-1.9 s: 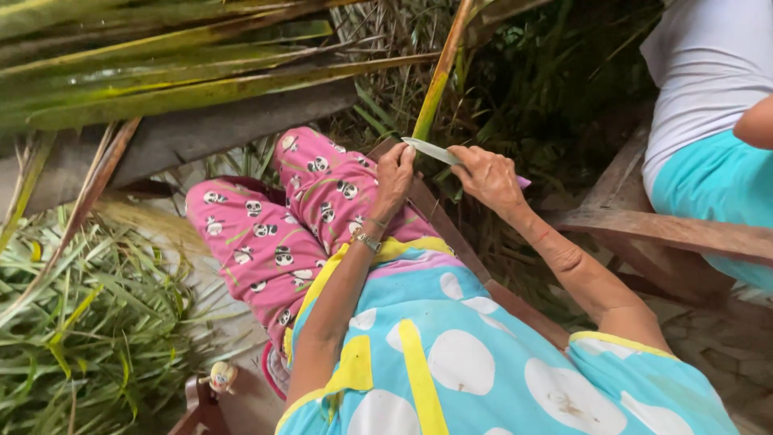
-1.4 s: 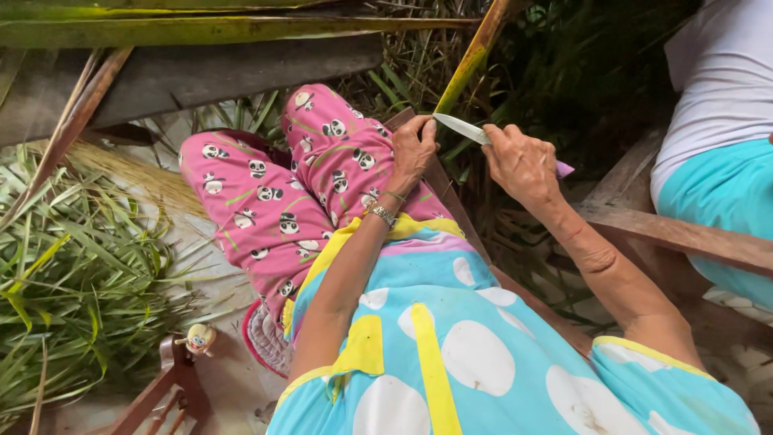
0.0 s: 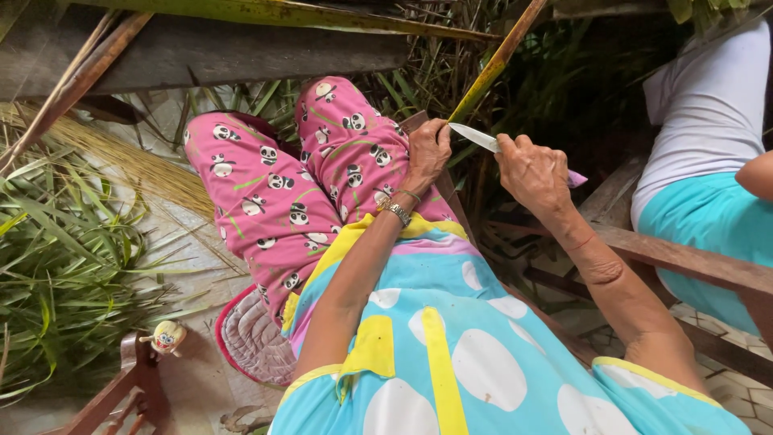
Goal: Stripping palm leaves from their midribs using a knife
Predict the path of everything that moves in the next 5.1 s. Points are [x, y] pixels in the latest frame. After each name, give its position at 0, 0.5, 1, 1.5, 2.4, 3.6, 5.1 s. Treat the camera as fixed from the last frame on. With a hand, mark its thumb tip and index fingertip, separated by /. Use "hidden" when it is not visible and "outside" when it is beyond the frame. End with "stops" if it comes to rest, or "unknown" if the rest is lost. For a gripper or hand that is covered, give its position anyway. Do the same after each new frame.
knife with a pink handle: [513, 151] [513, 144] [514, 135] [511, 125] [505, 118] [486, 101] [495, 48]
long green-brown palm leaflet with midrib: [499, 58] [497, 56] [494, 60] [495, 55] [491, 53] [470, 37] [448, 68]
left hand: [448, 125]/[452, 123] [445, 124]/[449, 124] [443, 124]/[446, 125] [441, 123]/[445, 125] [438, 122]/[441, 124] [428, 110]/[433, 112] [374, 184]/[379, 178]
right hand: [499, 156]/[501, 142] [502, 150]/[502, 145] [506, 147]/[505, 140] [502, 139]/[502, 126] [492, 128]/[495, 126] [464, 102]/[460, 95] [477, 43]/[478, 25]

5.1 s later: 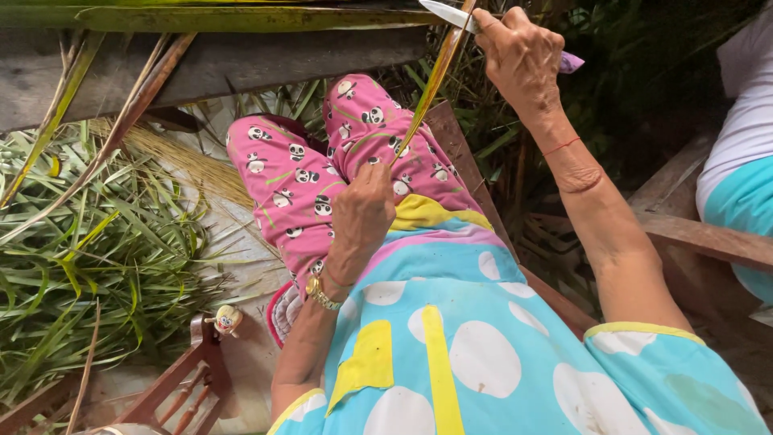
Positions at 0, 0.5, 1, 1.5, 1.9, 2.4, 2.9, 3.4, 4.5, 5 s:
knife with a pink handle: [498, 33] [488, 37] [466, 44] [428, 76] [462, 52] [498, 41] [499, 40] [545, 36] [462, 66] [633, 29]
long green-brown palm leaflet with midrib: [444, 58] [430, 79] [400, 74] [391, 91] [389, 116] [390, 137] [385, 151] [378, 161] [441, 64] [506, 89]
left hand: [379, 177]/[383, 171] [370, 197]/[368, 205] [349, 166]/[338, 155] [380, 99]/[388, 102] [378, 136]/[371, 135] [343, 193]/[345, 198] [338, 208]/[338, 213] [303, 242]/[309, 237] [423, 105]/[422, 98] [459, 107]/[460, 103]
right hand: [479, 30]/[477, 11] [475, 34]/[468, 14] [448, 39]/[449, 14] [417, 76]/[416, 52] [446, 49]/[452, 31] [478, 31]/[482, 6] [479, 31]/[482, 6] [522, 9]/outside [443, 94]/[439, 99] [587, 3]/[597, 28]

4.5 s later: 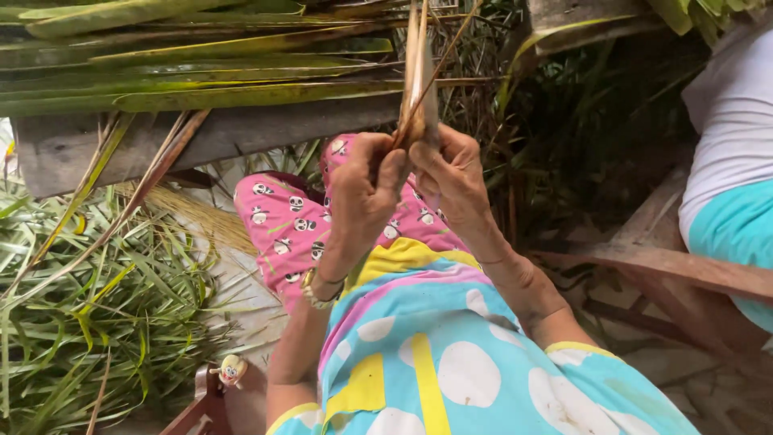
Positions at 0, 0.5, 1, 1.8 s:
knife with a pink handle: [429, 121] [565, 86] [577, 116] [548, 159]
long green-brown palm leaflet with midrib: [411, 121] [470, 137] [504, 161] [463, 189]
left hand: [397, 154]/[397, 148] [433, 153]/[434, 150] [442, 163]/[438, 161] [428, 174]/[424, 178]
right hand: [415, 144]/[412, 148] [524, 68]/[538, 86] [566, 117]/[572, 131] [543, 171]/[547, 171]

